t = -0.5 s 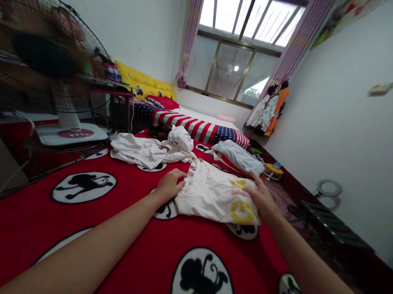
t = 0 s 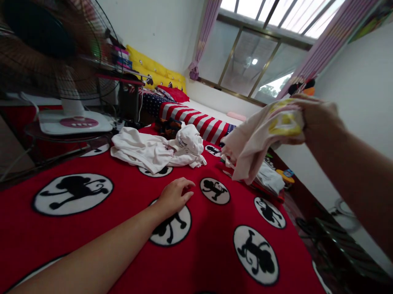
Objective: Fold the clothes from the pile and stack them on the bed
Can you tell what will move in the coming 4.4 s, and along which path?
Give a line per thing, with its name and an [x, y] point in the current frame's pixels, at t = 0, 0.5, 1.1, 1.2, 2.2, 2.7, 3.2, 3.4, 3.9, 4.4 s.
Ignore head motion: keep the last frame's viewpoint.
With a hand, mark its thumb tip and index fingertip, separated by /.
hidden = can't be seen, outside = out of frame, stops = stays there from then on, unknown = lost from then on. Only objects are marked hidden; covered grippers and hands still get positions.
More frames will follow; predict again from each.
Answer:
white shirt with yellow lettering: [261, 137] [257, 169] [266, 173] stops
plain white T-shirt: [147, 151] [147, 151] [147, 151] [148, 151] [250, 222] [235, 214] [223, 209] [218, 207] [226, 206] [241, 205]
left hand: [191, 193]/[195, 188] [191, 190]/[194, 190] [166, 173]/[167, 162] [158, 171]/[153, 161] [226, 246]/[231, 199] unknown
right hand: [285, 105]/[282, 99] [277, 174]/[281, 169] [208, 220]/[204, 215] [209, 221]/[205, 216] unknown

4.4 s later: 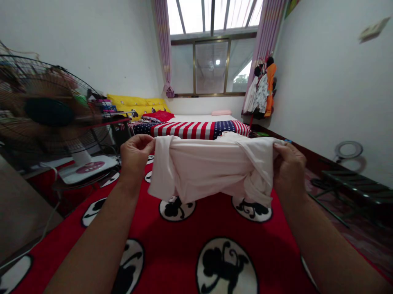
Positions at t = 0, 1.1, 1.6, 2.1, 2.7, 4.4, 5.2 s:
plain white T-shirt: [212, 167] [200, 221] [199, 208] [202, 208] [202, 209] [208, 198] [207, 201]
left hand: [159, 141]/[154, 141] [192, 183]/[193, 171] [158, 153]/[156, 155] [144, 161]/[142, 156] [179, 181]/[181, 176] [155, 184]/[157, 184] [182, 184]/[184, 182]
right hand: [272, 147]/[273, 148] [218, 187]/[215, 176] [263, 158]/[265, 159] unknown

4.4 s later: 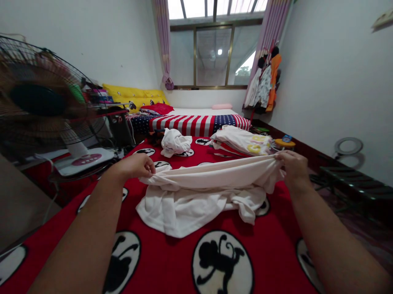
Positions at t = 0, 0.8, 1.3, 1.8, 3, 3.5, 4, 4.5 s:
plain white T-shirt: [206, 192] [205, 194] [206, 197] [206, 193] [208, 189] [203, 198] [228, 234] [206, 213]
left hand: [151, 177]/[154, 177] [180, 177]/[181, 175] [176, 186]/[175, 184] [182, 170]/[178, 169] [170, 180]/[176, 167] [170, 176]/[181, 170] [126, 154]/[136, 160] [157, 150]/[151, 140]
right hand: [275, 153]/[274, 155] [240, 177]/[237, 177] [242, 201]/[234, 196] [237, 174]/[235, 174] [263, 150]/[263, 153] [244, 194]/[238, 190] [306, 166]/[303, 171] unknown

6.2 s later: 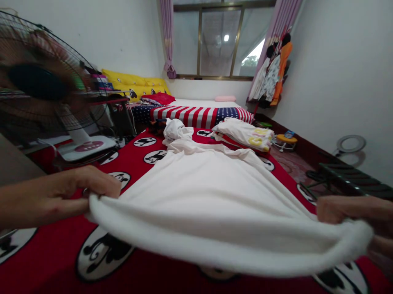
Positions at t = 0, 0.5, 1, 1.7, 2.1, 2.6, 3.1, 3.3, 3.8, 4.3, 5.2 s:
plain white T-shirt: [208, 206] [207, 210] [205, 212] [204, 214] [210, 207] [210, 201] [209, 199] [209, 200] [208, 207] [208, 207] [206, 209]

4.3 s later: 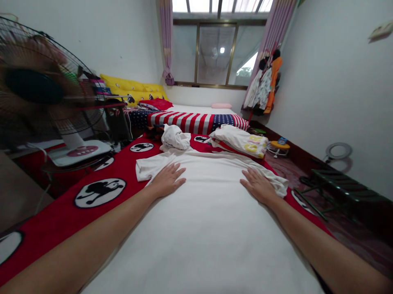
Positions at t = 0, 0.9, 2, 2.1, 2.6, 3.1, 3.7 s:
plain white T-shirt: [206, 212] [203, 216] [203, 197] [205, 196] [206, 198] [208, 210] [208, 210]
left hand: [185, 179]/[185, 169] [148, 162]/[144, 162] [189, 153]/[189, 150] [190, 153]/[190, 152] [197, 156]/[197, 152] [195, 179]/[196, 169] [194, 218]/[199, 197]
right hand: [242, 180]/[243, 171] [242, 179]/[243, 171] [225, 154]/[226, 153] [225, 155]/[226, 154] [226, 155]/[224, 153] [219, 176]/[219, 166] [230, 214]/[226, 194]

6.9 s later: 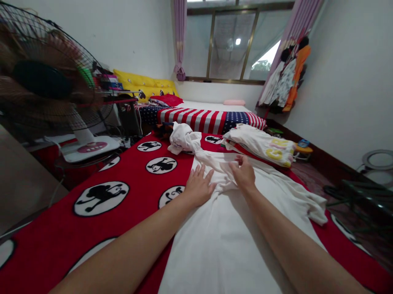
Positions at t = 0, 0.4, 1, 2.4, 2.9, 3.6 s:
plain white T-shirt: [230, 216] [233, 211] [231, 213] [238, 225] [231, 236] [231, 243]
left hand: [216, 183]/[212, 171] [217, 184]/[214, 169] [218, 184]/[215, 168] [228, 205]/[225, 186] [227, 203]/[224, 181] [228, 185]/[229, 174]
right hand: [230, 163]/[236, 156] [232, 154]/[229, 151] [211, 148]/[208, 151] [307, 191]/[312, 195] [243, 145]/[245, 145] outside

